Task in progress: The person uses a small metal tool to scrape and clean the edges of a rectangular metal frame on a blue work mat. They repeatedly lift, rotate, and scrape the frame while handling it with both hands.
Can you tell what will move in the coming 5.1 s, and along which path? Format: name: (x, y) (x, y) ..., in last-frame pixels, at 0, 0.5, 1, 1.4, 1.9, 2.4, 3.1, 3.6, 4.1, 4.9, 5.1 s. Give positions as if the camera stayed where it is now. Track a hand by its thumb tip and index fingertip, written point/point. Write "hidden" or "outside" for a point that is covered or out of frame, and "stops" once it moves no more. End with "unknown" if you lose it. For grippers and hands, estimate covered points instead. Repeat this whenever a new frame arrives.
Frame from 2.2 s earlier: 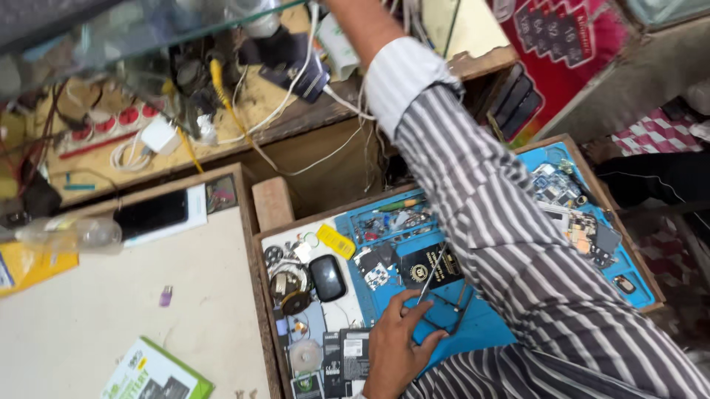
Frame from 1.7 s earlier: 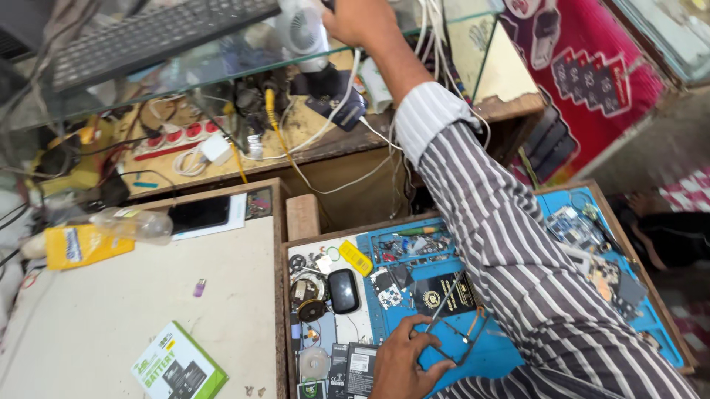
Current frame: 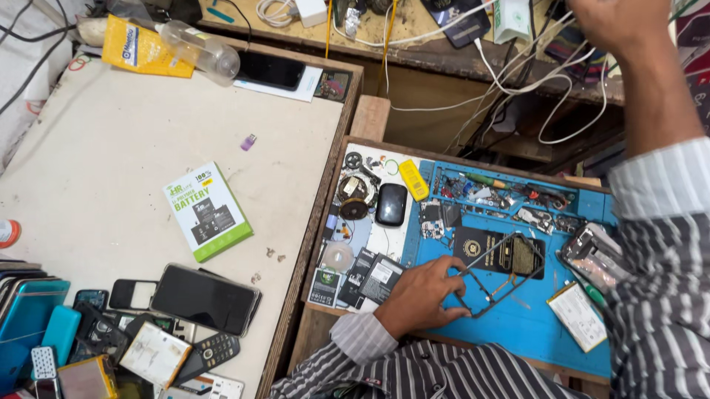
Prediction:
rectangular metal phone frame: (498, 274) (497, 274) (529, 281) (539, 308) (550, 314) (542, 314) (542, 316) (568, 328) (559, 338) (525, 344) (522, 342)
small metal scraper blade: (521, 301) (521, 301) (521, 301) (521, 301) (521, 301) (535, 314) (541, 319) (544, 321) (563, 312) (483, 290) (482, 291)
left hand: (465, 318)/(454, 297) (473, 320)/(461, 297) (488, 324)/(478, 305) (481, 322)/(476, 298) (495, 338)/(489, 285) (496, 339)/(486, 282) (526, 267)/(538, 252) (492, 251)/(483, 245) (478, 302)/(467, 269) (485, 336)/(491, 279) (482, 339)/(487, 281)

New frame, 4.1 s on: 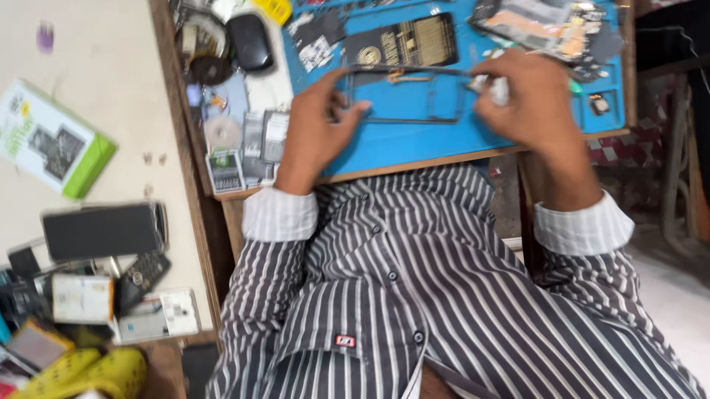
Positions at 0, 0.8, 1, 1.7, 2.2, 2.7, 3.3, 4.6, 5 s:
rectangular metal phone frame: (406, 94) (383, 122) (382, 122) (411, 112) (394, 117) (411, 116) stops
small metal scraper blade: (470, 84) (392, 93) (392, 96) (397, 80) (401, 68) (433, 80) (425, 92) (432, 92) (415, 102)
left hand: (368, 106)/(347, 69) (393, 144)/(371, 70) (392, 148)/(370, 75) (385, 131)/(362, 48) (379, 137)/(365, 53) (362, 99)/(360, 85) (344, 56)/(333, 47) (354, 161)/(343, 143) (354, 183)/(352, 166)
right hand: (485, 86)/(475, 70) (392, 97)/(393, 91) (390, 102)/(395, 99) (381, 74)/(386, 63) (403, 72)/(407, 63) (436, 85)/(441, 75) (428, 97)/(432, 90) (436, 96)/(440, 89) (441, 115)/(446, 107)

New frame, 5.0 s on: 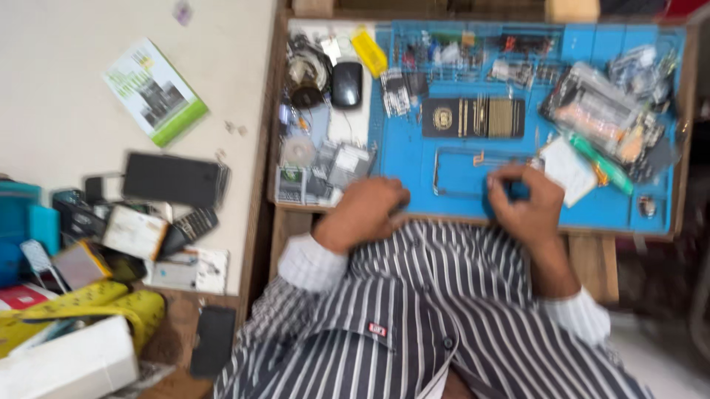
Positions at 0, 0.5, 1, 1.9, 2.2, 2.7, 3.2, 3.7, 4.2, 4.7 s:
rectangular metal phone frame: (486, 174) (458, 181) (455, 182) (458, 180) (476, 173) (491, 171) (462, 178) (456, 182) stops
small metal scraper blade: (464, 164) (441, 169) (437, 185) (440, 186) (442, 195) (441, 188) (440, 170) (443, 167) (441, 180) (441, 196)
left hand: (403, 220)/(404, 205) (442, 218)/(445, 146) (442, 210)/(445, 147) (445, 206)/(446, 151) (439, 201)/(450, 146) (448, 205)/(450, 144) (445, 213)/(445, 146) (449, 212)/(444, 146) (446, 209)/(443, 149) (441, 205)/(446, 149)
right hand: (493, 177)/(499, 171) (452, 175)/(454, 170) (446, 187)/(449, 187) (447, 189)/(452, 186) (449, 200)/(453, 195) (449, 194)/(454, 190) (448, 177)/(454, 174) (452, 173)/(457, 170) (451, 190)/(453, 184) (449, 195)/(456, 195)

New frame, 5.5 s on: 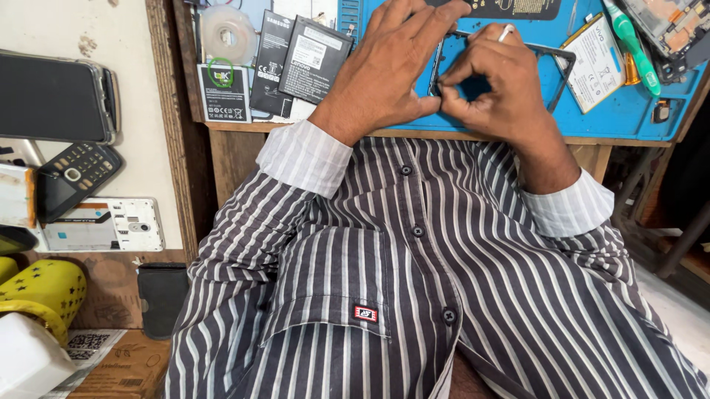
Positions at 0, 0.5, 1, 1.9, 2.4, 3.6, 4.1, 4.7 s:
rectangular metal phone frame: (503, 70) (502, 69) (493, 33) (489, 40) (487, 32) (496, 7) (496, 10) (500, 16)
small metal scraper blade: (436, 83) (446, 77) (511, 43) (436, 41) (468, 10) (442, 14) (437, 15) (537, 9)
left hand: (434, 94)/(462, 5) (445, 99)/outside (460, 137)/(438, 9) (440, 98)/(417, 47) (445, 103)/(414, 48) (446, 96)/(415, 26) (442, 95)/(410, 30) (465, 31)/outside
right hand: (447, 86)/(458, 85) (452, 78)/(462, 78) (522, 39)/(534, 39) (445, 45)/(456, 46) (471, 15)/(484, 14) (448, 20)/(457, 16) (446, 17)/(458, 13) (542, 32)/(556, 24)

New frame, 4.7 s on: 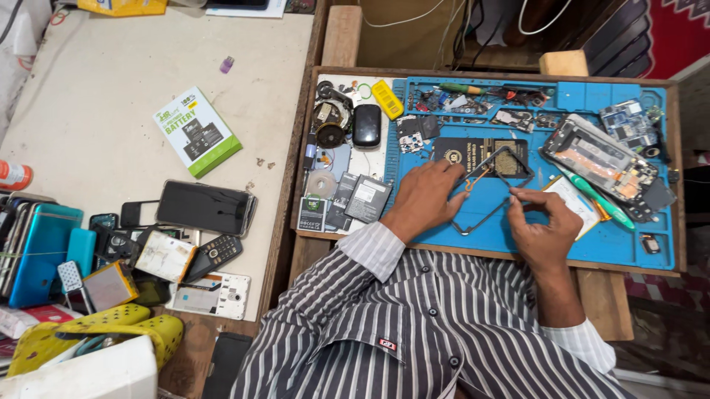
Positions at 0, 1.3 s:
small metal scraper blade: (507, 186) (465, 195)
left hand: (466, 197)/(460, 177) (447, 243)/(475, 159)
right hand: (514, 198)/(522, 194) (471, 200)/(475, 198)

